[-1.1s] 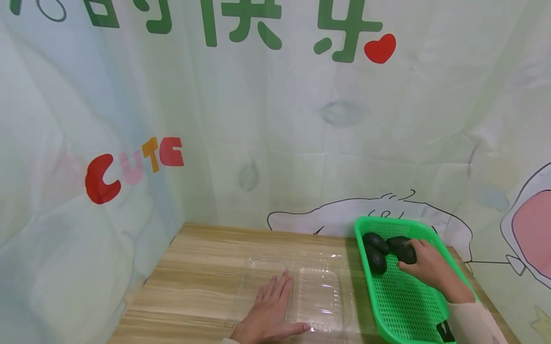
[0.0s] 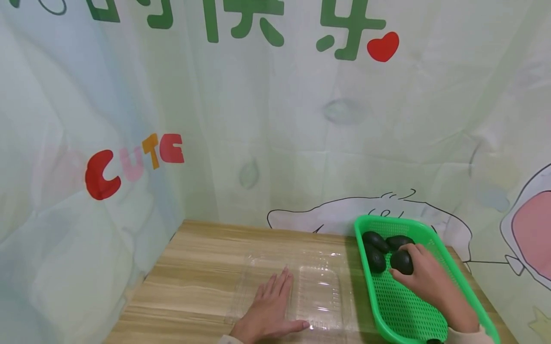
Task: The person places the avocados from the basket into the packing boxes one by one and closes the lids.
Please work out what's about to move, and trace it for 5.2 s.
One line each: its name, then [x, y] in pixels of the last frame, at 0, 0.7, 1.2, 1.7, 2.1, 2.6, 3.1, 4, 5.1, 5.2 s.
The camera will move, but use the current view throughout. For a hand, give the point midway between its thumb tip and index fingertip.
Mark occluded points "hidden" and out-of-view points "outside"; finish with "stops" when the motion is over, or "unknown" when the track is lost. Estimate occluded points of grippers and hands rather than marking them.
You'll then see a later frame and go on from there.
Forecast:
dark avocado: [402, 263] [394, 271] [374, 277] [354, 280] [340, 283] [323, 290] [312, 296] [305, 307] [310, 311] [312, 312]
right hand: [382, 258] [374, 265] [355, 271] [335, 275] [321, 280] [305, 287] [294, 292] [285, 303] [304, 288] [309, 285]

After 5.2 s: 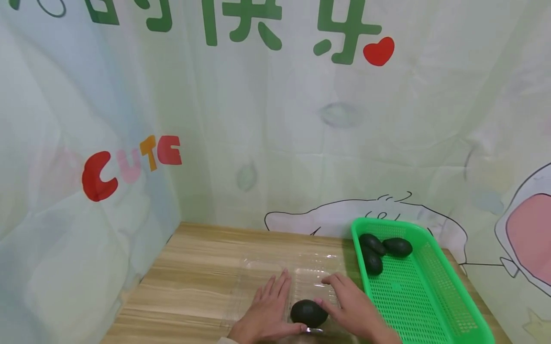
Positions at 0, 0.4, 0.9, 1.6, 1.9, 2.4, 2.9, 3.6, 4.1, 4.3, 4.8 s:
right hand: [306, 287] [330, 270] [356, 249] [359, 249] [356, 251] [356, 254] [355, 255] [354, 260] [361, 259] [364, 259] [366, 257]

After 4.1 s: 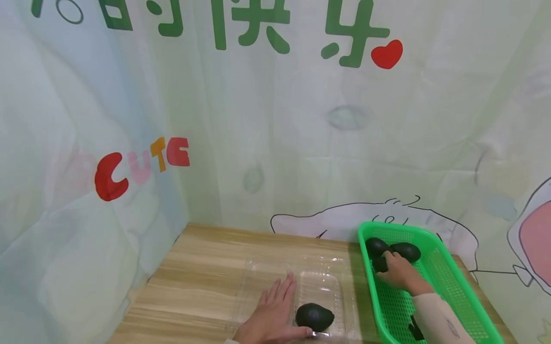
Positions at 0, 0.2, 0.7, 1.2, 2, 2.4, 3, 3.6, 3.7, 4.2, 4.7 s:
dark avocado: [381, 265] [384, 265] [388, 262] [392, 256] [373, 256] [362, 262] [347, 278] [334, 296] [334, 297] stops
right hand: [368, 263] [371, 263] [373, 261] [375, 255] [356, 251] [346, 258] [329, 274] [317, 291] [316, 293] stops

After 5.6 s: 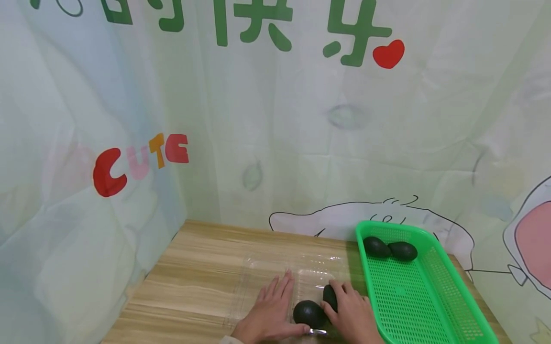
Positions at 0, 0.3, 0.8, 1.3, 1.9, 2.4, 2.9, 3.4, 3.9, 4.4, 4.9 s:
right hand: [315, 290] [315, 289] [308, 290] [305, 290] [340, 261] [360, 239] [366, 236] [375, 240] [384, 249] [380, 255] [380, 258]

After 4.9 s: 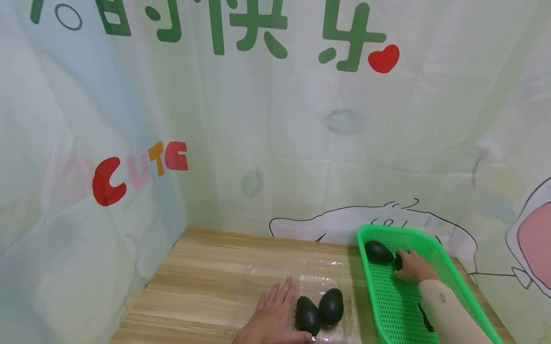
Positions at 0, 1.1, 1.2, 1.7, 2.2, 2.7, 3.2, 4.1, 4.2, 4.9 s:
dark avocado: [400, 262] [405, 255] [404, 254] [390, 252] [367, 252] [345, 257] [325, 262] [307, 272] [306, 272] [302, 280]
right hand: [383, 262] [385, 255] [384, 254] [371, 249] [350, 246] [329, 251] [310, 256] [296, 267] [295, 268] [291, 275]

